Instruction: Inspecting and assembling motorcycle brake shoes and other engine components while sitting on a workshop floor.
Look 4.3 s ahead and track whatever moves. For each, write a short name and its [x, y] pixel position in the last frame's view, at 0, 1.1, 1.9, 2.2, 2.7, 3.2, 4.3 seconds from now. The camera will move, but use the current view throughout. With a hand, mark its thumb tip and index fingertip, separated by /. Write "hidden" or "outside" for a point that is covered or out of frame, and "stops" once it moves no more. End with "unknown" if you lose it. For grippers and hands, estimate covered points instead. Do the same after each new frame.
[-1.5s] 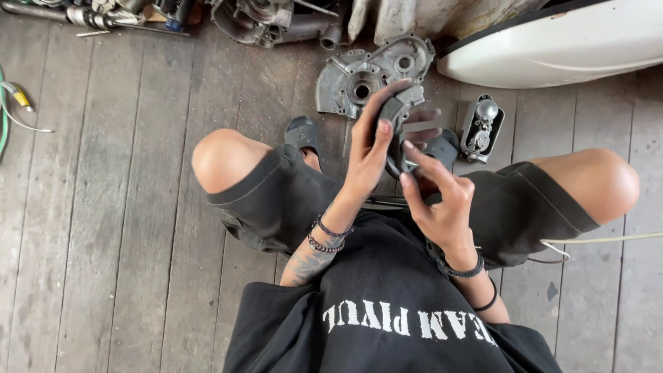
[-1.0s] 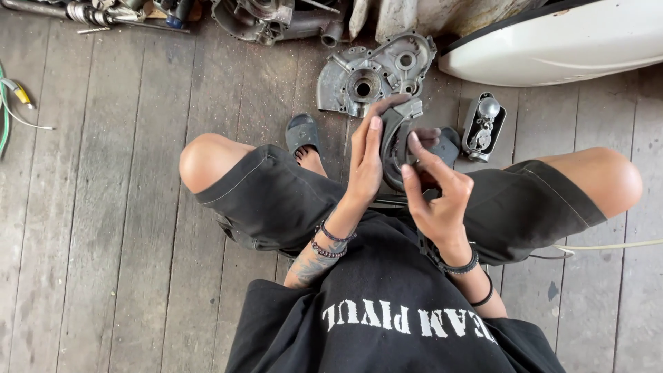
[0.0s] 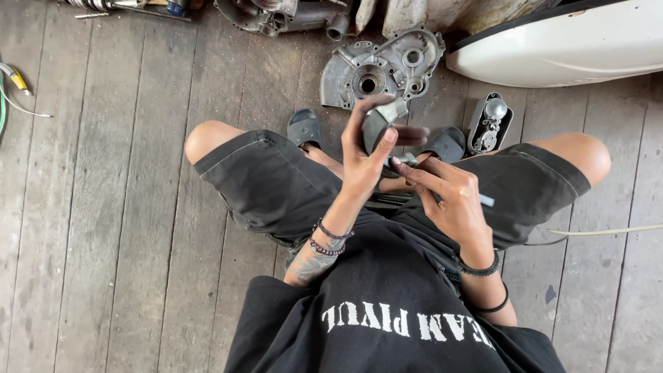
curved metal brake shoe: [377, 131] [383, 126] [398, 115] [398, 128] [397, 134] [400, 137] [400, 146]
black-handled wire brush: [435, 178] [446, 139] [462, 151] [459, 153] [463, 154] [458, 153] [451, 154]
left hand: [394, 131]/[389, 99] [369, 94]/[376, 73] [351, 127]/[397, 99] [385, 167]/[410, 108] [392, 174]/[411, 112] [399, 169]/[416, 114] [382, 161]/[421, 132]
right hand: [410, 174]/[393, 165] [426, 136]/[430, 141] [451, 171]/[456, 129] [436, 138]/[445, 140] [435, 143]/[443, 141] [432, 139]/[437, 139] [426, 148]/[432, 151]

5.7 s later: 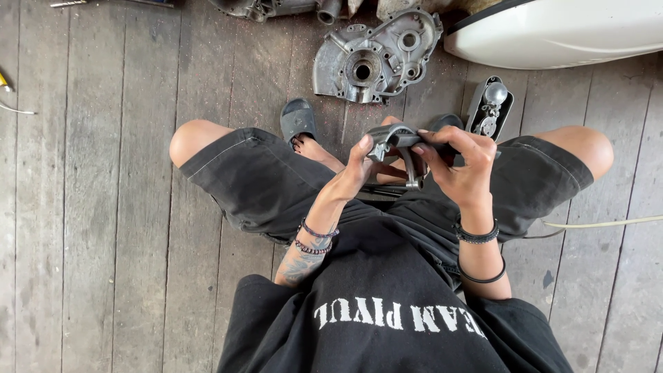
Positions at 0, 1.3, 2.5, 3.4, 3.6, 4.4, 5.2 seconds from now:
curved metal brake shoe: [395, 139] [374, 129] [355, 102] [369, 113] [376, 112] [380, 138] [387, 148]
black-handled wire brush: [443, 145] [432, 147] [415, 359] [450, 128] [441, 125] [473, 129] [489, 124]
left hand: [370, 137]/[410, 136] [360, 158]/[390, 100] [302, 119]/[355, 78] [318, 136]/[368, 88] [343, 167]/[371, 85] [402, 207]/[381, 86] [406, 224]/[390, 91]
right hand: [415, 139]/[423, 142] [414, 134]/[418, 136] [352, 307]/[354, 313] [428, 128]/[440, 116] [426, 120]/[432, 117] [445, 121]/[453, 115] [450, 134]/[460, 120]

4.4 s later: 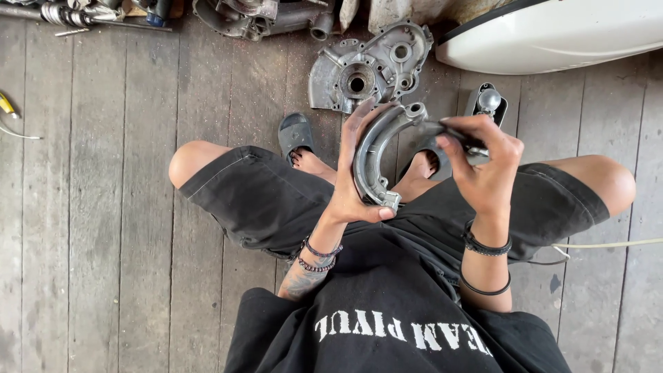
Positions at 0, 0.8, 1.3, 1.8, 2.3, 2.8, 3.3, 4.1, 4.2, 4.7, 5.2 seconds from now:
curved metal brake shoe: [372, 150] [379, 160] [377, 152] [374, 150] [374, 147] [374, 163] [390, 164] [392, 153] [389, 145] stops
black-handled wire brush: [464, 138] [479, 133] [473, 135] [445, 138] [444, 133] [469, 139] [464, 137] [460, 137] [452, 144] stops
left hand: [397, 218]/[371, 100] [401, 235]/[379, 104] [352, 224]/[376, 103] [311, 199]/[379, 100] [323, 208]/[376, 97] [418, 233]/[376, 106] [430, 205]/[407, 132] [429, 187]/[419, 144] [427, 181]/[417, 143] [428, 192]/[414, 143] [428, 186]/[405, 142]
right hand: [436, 131]/[444, 125] [441, 144]/[451, 129] [458, 134]/[455, 125] [443, 130]/[436, 133] [447, 122]/[441, 129] [444, 134]/[449, 129] [449, 122]/[449, 123] [438, 118]/[446, 123] [428, 130]/[437, 132] [429, 125]/[436, 131] [423, 127]/[433, 127]

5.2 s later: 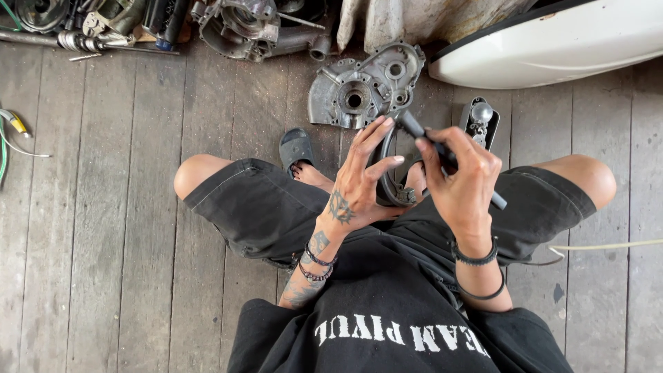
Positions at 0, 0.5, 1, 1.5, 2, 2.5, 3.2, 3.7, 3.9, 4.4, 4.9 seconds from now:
curved metal brake shoe: [384, 157] [365, 157] [377, 150] [396, 149] [382, 155] [372, 156] [390, 179] [379, 167] [383, 164] [389, 169] [375, 171]
black-handled wire brush: [448, 157] [466, 146] [472, 124] [400, 186] [453, 149] [489, 150] [458, 165] [439, 191] [455, 184] [430, 194] [462, 177]
left hand: [425, 196]/[402, 153] [293, 179]/[360, 110] [321, 160]/[370, 109] [331, 164]/[391, 118] [324, 175]/[383, 118] [319, 171]/[367, 119] [435, 225]/[394, 140] [424, 201]/[380, 137] [425, 191]/[390, 141] [427, 179]/[404, 137] [425, 216]/[389, 132]
right hand: [419, 139]/[429, 139] [438, 139]/[449, 130] [438, 123]/[447, 118] [374, 178]/[380, 176] [433, 143]/[438, 144] [467, 135]/[481, 133] [431, 159]/[440, 155] [424, 199]/[426, 188] [442, 186]/[443, 182] [419, 193]/[418, 186] [431, 199]/[437, 167]

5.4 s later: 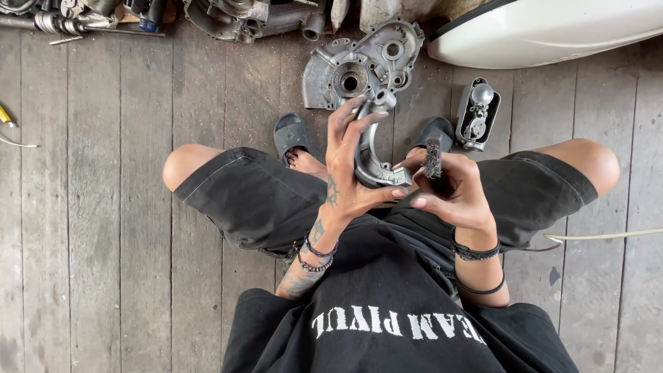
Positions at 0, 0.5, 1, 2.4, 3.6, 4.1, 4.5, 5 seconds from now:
curved metal brake shoe: [369, 155] [406, 159] [389, 162] [393, 165] [395, 161] [399, 163] [401, 166] [380, 157]
black-handled wire brush: [437, 174] [447, 142] [457, 152] [464, 157] [466, 154] [478, 143] [467, 153] [449, 156]
left hand: [417, 196]/[386, 114] [423, 180]/[406, 166] [416, 174]/[392, 160] [413, 172]/[395, 159] [390, 156]/[384, 148] [394, 146]/[388, 153] [399, 173]/[397, 151] [394, 170]/[398, 121]
right hand: [412, 204]/[406, 171] [422, 158]/[405, 129] [419, 169]/[444, 147] [427, 174]/[444, 156] [426, 156]/[449, 147] [469, 144]/[461, 132] [420, 154]/[430, 150] [463, 157]/[453, 141]

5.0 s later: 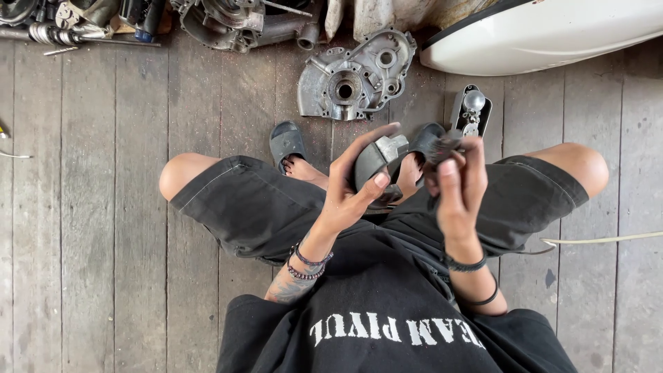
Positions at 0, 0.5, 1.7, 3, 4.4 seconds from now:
curved metal brake shoe: [375, 163] [380, 167] [379, 165] [368, 175] [378, 187]
black-handled wire brush: [443, 161] [435, 170] [430, 171] [418, 174] [413, 183]
left hand: [389, 175]/[392, 127] [402, 180]/[399, 144] [402, 181]/[391, 144] [363, 164]/[384, 152] [362, 161]/[378, 135]
right hand: [456, 162]/[446, 145] [434, 168]/[437, 163] [423, 166]/[425, 166] [423, 169]/[422, 166] [406, 173]/[402, 169]

